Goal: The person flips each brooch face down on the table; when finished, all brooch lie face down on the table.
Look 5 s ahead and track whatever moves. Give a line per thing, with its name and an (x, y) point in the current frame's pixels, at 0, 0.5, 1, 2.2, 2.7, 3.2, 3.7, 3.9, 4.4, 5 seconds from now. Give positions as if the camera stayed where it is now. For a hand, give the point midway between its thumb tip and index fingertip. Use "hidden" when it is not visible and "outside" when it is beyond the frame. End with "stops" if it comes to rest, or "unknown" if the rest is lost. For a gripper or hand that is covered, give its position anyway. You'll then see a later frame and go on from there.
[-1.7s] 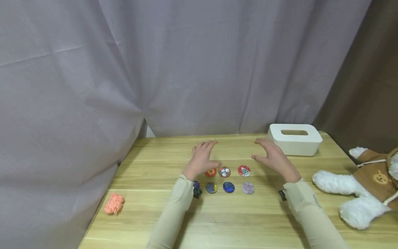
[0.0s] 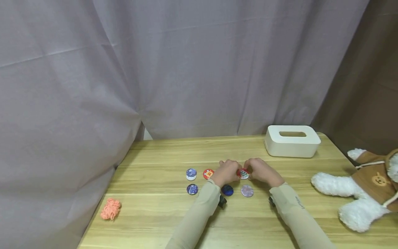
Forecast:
left hand: (245, 176) (245, 176) (244, 173) (244, 167) (245, 170) (243, 174) (243, 174) (242, 170) (232, 167) (225, 174)
right hand: (253, 174) (253, 176) (253, 173) (253, 170) (252, 171) (250, 173) (251, 173) (251, 168) (240, 166) (232, 172)

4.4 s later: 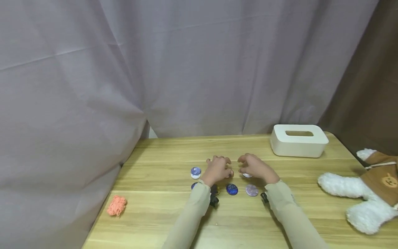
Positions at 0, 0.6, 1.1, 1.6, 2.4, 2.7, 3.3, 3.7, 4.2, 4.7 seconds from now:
left hand: (237, 166) (229, 173) (229, 175) (231, 174) (232, 166) (232, 167) (231, 170) (231, 170) (230, 172) (229, 173)
right hand: (245, 166) (236, 171) (237, 175) (238, 172) (238, 167) (239, 167) (239, 170) stops

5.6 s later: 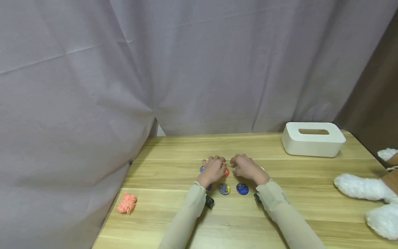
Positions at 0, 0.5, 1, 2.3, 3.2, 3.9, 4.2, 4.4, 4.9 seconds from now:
left hand: (232, 162) (227, 167) (226, 173) (227, 166) (226, 169) (226, 170) (226, 172) (226, 172) (224, 169)

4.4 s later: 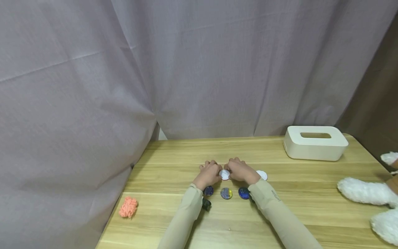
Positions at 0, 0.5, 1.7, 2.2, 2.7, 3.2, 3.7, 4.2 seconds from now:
left hand: (228, 175) (226, 172) (210, 175) (209, 175) (211, 178) (211, 179) (211, 178) (211, 173)
right hand: (235, 175) (234, 171) (217, 173) (218, 175) (218, 176) (218, 177) (218, 177) (217, 173)

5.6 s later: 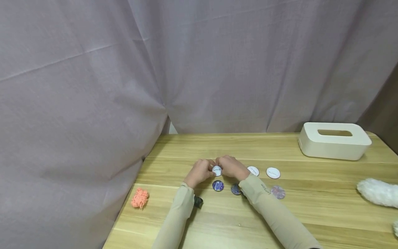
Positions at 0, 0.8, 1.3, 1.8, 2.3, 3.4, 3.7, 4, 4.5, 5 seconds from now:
left hand: (221, 173) (220, 169) (218, 169) (219, 180) (220, 187) (221, 182) stops
right hand: (228, 169) (229, 170) (230, 168) (229, 181) (228, 188) (229, 181) stops

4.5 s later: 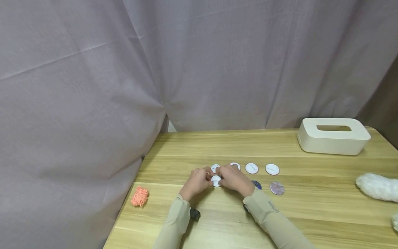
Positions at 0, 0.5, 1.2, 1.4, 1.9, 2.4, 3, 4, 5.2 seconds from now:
left hand: (220, 179) (221, 181) (225, 178) (229, 176) (238, 178) (239, 187) (240, 188) (239, 179) (240, 183)
right hand: (226, 180) (228, 181) (229, 178) (233, 175) (244, 176) (251, 188) (249, 187) (246, 178) (246, 183)

